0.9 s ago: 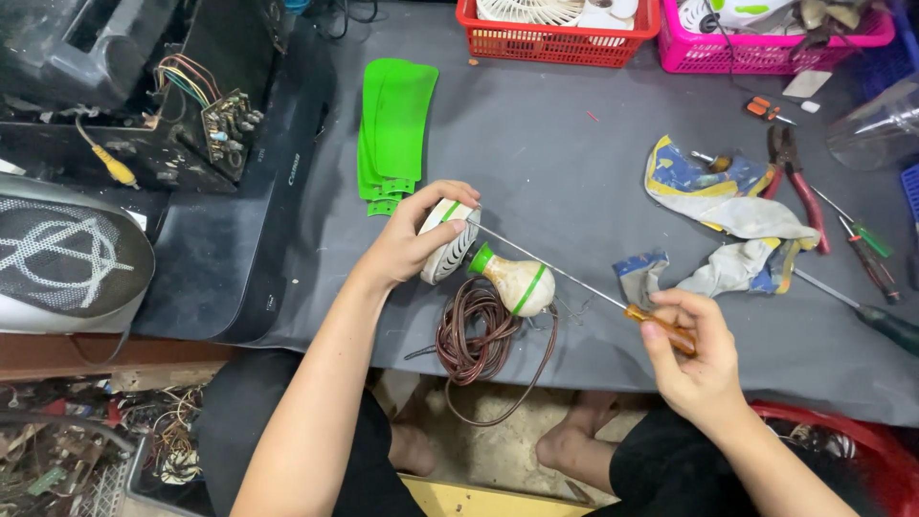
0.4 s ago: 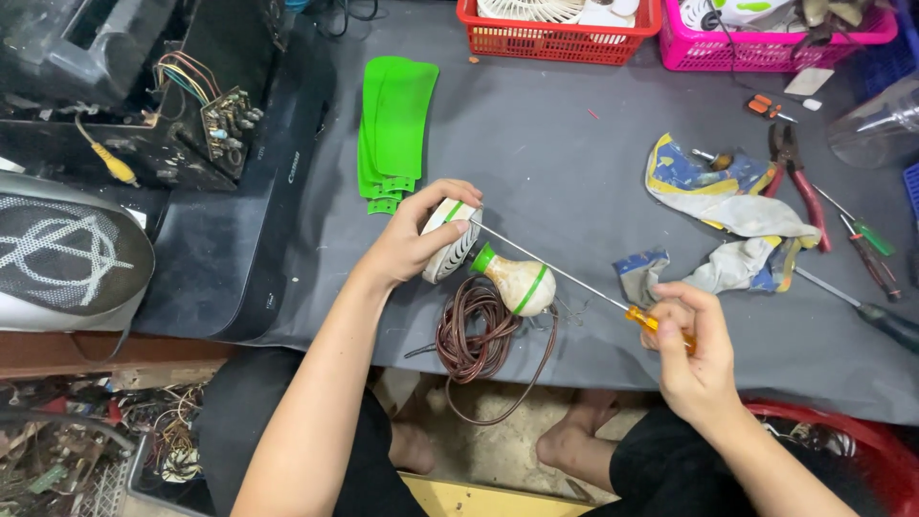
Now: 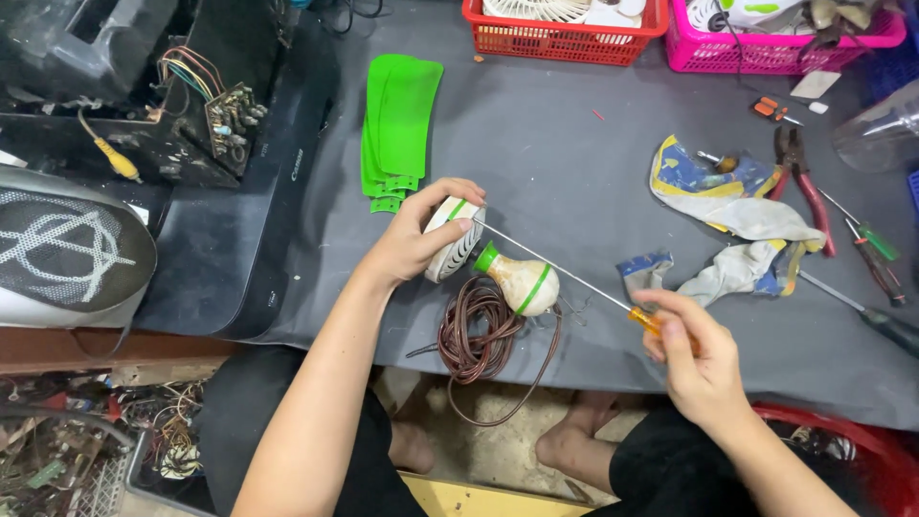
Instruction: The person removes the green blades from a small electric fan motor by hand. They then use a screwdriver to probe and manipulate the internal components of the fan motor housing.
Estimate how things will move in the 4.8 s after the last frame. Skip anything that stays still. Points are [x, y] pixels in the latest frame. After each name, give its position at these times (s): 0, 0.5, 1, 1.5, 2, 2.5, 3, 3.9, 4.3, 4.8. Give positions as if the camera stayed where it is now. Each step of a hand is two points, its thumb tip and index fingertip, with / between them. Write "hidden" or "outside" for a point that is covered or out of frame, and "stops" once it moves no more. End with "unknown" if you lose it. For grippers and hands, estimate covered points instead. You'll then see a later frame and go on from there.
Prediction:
white and green fan motor: [484, 257] [485, 255] [484, 255] [483, 256] [486, 257] [486, 255] [487, 251] [487, 228] [489, 229] [496, 231]
long orange-handled screwdriver: [595, 290] [598, 281] [597, 279] [597, 273] [599, 274] [599, 272] [603, 262] [615, 253] [600, 261] [591, 279]
left hand: [470, 223]/[478, 204] [468, 223]/[478, 204] [466, 220]/[476, 203] [466, 221]/[476, 204] [468, 222]/[478, 205] [468, 220]/[478, 204] [467, 217]/[475, 196] [482, 214]/[471, 174] [485, 218]/[474, 173] [490, 225]/[480, 169]
right hand: [657, 317]/[642, 294] [671, 298]/[635, 280] [668, 304]/[652, 279] [662, 304]/[664, 270] [676, 299]/[657, 278] [677, 294]/[656, 275] [681, 298]/[671, 277] [680, 302]/[667, 296] [663, 306]/[653, 300] [648, 328]/[645, 315]

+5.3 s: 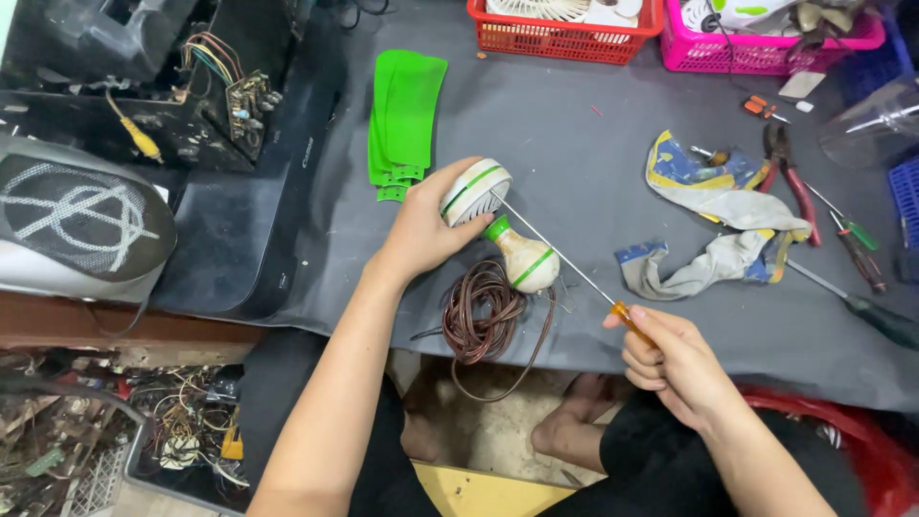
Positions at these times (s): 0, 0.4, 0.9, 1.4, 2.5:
white and green fan motor: [495, 224] [489, 238] [485, 242] stops
long orange-handled screwdriver: [584, 277] [576, 296] [585, 279] [565, 294] [556, 275]
left hand: [489, 219]/[484, 163] [482, 231]/[472, 177] [475, 240]/[463, 178] stops
right hand: [635, 312]/[606, 328] [627, 345]/[625, 331] [630, 308]/[614, 327] [607, 337]/[600, 333] [605, 323]/[585, 299]

